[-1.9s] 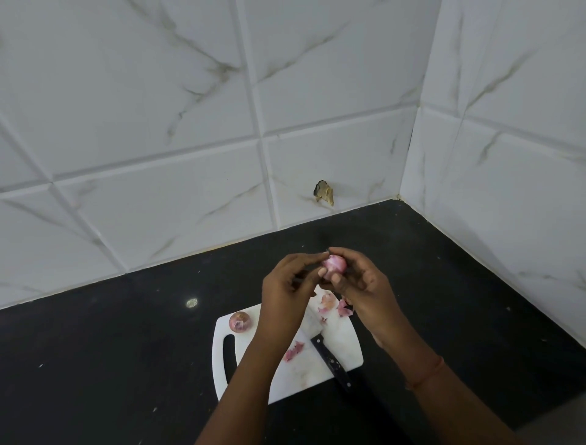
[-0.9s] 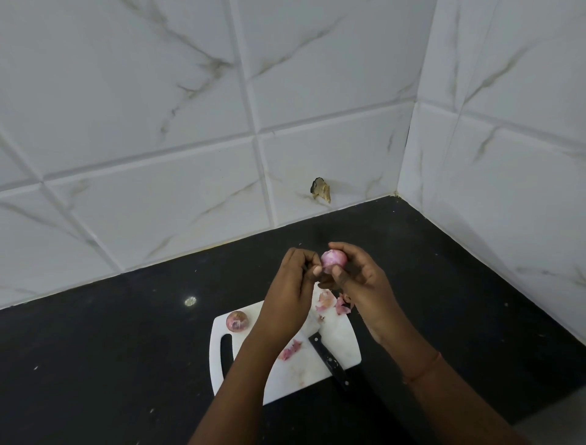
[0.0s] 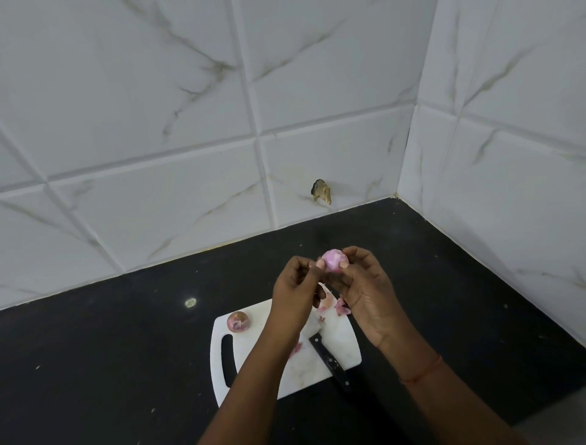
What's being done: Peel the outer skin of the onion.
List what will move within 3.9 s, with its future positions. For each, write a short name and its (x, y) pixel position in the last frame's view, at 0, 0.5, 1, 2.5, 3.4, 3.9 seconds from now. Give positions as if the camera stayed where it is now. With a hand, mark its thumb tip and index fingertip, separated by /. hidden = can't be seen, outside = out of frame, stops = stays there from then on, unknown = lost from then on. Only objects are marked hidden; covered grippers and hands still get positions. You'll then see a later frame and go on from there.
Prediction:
left hand: (320, 261)/(320, 272) (318, 269)/(312, 273) (325, 266)/(323, 261) (317, 265)/(319, 260) (317, 269)/(323, 271) (308, 264)/(318, 264)
right hand: (339, 263)/(338, 250) (341, 262)/(329, 253) (337, 278)/(338, 256) (330, 280)/(338, 257) (332, 286)/(339, 265) (332, 280)/(340, 257)

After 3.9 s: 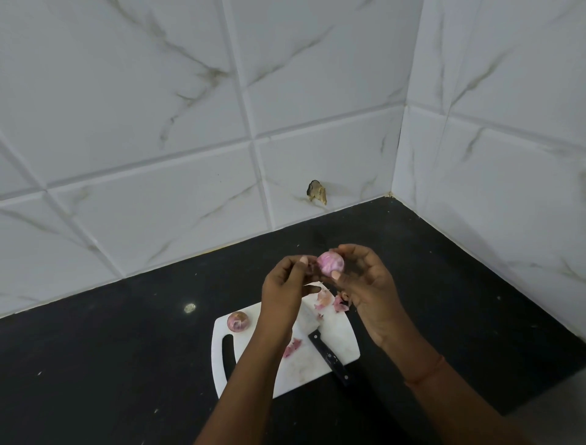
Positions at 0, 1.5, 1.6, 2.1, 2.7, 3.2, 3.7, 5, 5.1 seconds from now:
pink partly peeled onion: (331, 263) (343, 247) (348, 247) (350, 250) (341, 258) (335, 267) (324, 264) (299, 268) (300, 269)
left hand: (304, 261)/(314, 261) (310, 259)/(311, 257) (315, 256)/(317, 260) (329, 249)/(339, 232) (334, 263)/(331, 243) (327, 269)/(324, 251) (306, 265)/(314, 248) (280, 267)/(286, 255) (285, 266)/(289, 255)
right hand: (328, 276)/(335, 254) (352, 247)/(347, 240) (359, 244)/(353, 240) (360, 250)/(353, 240) (350, 254)/(346, 250) (345, 264)/(340, 259) (333, 259)/(328, 256) (300, 273)/(303, 260) (298, 278)/(303, 258)

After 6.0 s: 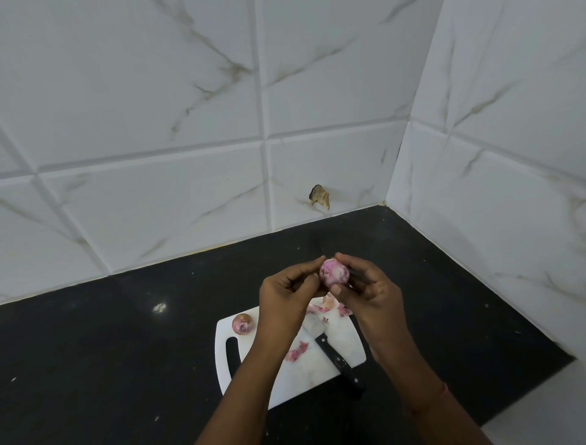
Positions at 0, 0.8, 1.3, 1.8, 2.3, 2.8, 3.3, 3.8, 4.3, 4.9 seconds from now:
left hand: (316, 276)/(320, 260) (312, 272)/(318, 258) (318, 274)/(321, 259) (314, 268)/(318, 261) (324, 272)/(324, 265) (322, 264)/(328, 265) (309, 255)/(322, 268) (311, 278)/(308, 280) (337, 280)/(338, 252) (327, 284)/(326, 252)
right hand: (331, 289)/(337, 260) (330, 288)/(336, 259) (329, 286)/(337, 259) (327, 286)/(334, 260) (333, 284)/(341, 257) (337, 279)/(342, 251) (341, 276)/(343, 252) (352, 268)/(336, 264) (354, 264)/(335, 269) (344, 271)/(331, 271)

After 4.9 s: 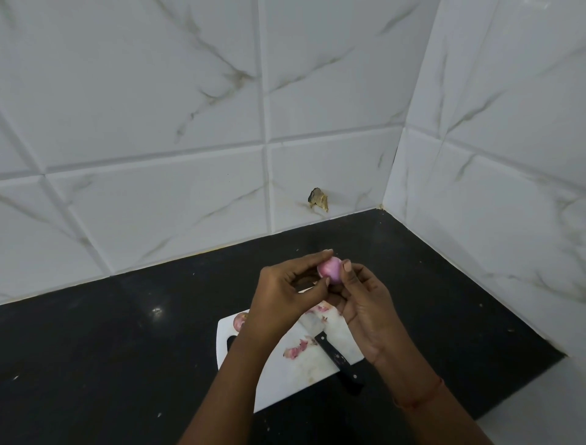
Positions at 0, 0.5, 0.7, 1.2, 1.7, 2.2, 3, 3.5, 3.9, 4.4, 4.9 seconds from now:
pink partly peeled onion: (331, 270) (328, 269) (326, 271) (327, 271) (329, 265) (345, 257) (329, 267) (319, 265) stops
left hand: (328, 279)/(327, 249) (311, 265)/(324, 250) (314, 267)/(331, 251) (320, 271)/(330, 248) (299, 263)/(318, 253) (314, 264)/(318, 278) (335, 277)/(332, 252) (327, 282)/(309, 248) (325, 277)/(303, 242) (310, 261)/(308, 243) (315, 265)/(314, 242)
right hand: (344, 266)/(331, 267) (339, 270)/(333, 259) (329, 278)/(331, 258) (330, 282)/(331, 260) (334, 273)/(335, 256) (357, 261)/(342, 253) (331, 281)/(339, 261) (328, 274)/(332, 257) (324, 272)/(332, 253) (338, 265)/(335, 256) (325, 268)/(326, 256)

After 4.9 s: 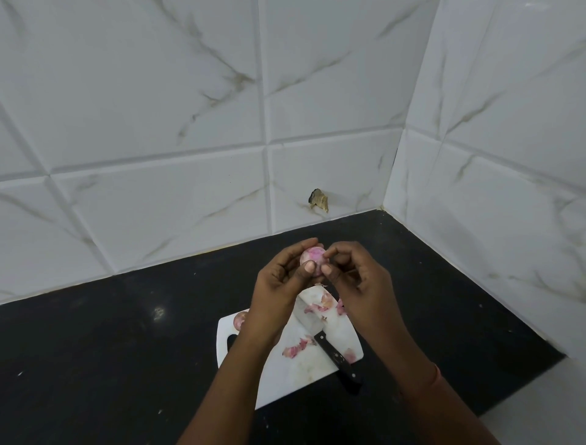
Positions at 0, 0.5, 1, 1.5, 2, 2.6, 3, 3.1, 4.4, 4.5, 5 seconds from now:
pink partly peeled onion: (314, 261) (313, 261) (309, 255) (309, 258) (311, 257) (303, 254) (306, 258) stops
left hand: (313, 263)/(312, 241) (316, 264)/(313, 242) (307, 256)/(307, 238) (312, 262)/(308, 241) (313, 259)/(310, 241) (298, 252)/(302, 240) (292, 250)/(312, 255) (290, 252)/(313, 258) (305, 260)/(302, 244) stops
right hand: (323, 266)/(324, 254) (327, 263)/(325, 256) (327, 260)/(326, 267) (325, 257)/(325, 255) (324, 265)/(324, 249) (315, 258)/(314, 243) (326, 265)/(323, 262) (330, 267)/(327, 266) (319, 263)/(322, 253) (319, 261)/(325, 246) (329, 259)/(330, 261)

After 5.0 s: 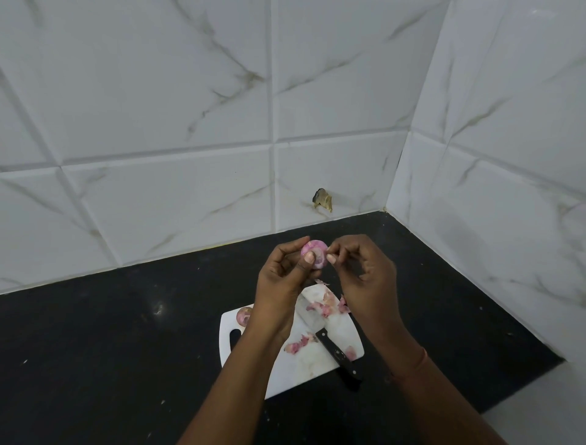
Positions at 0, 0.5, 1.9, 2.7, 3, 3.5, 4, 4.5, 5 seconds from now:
pink partly peeled onion: (315, 254) (313, 250) (310, 250) (311, 253) (306, 242) (311, 244) stops
left hand: (314, 256)/(310, 242) (310, 252)/(309, 237) (304, 250)/(305, 238) (302, 252)/(310, 246) (295, 245)/(300, 233) (305, 250)/(305, 232) stops
right hand: (335, 255)/(336, 258) (327, 254)/(328, 243) (322, 259)/(326, 252) (321, 257)/(329, 243) (316, 259)/(329, 241) (323, 252)/(331, 246) (324, 253)/(331, 244) (327, 257)/(328, 254) (326, 254)/(327, 250)

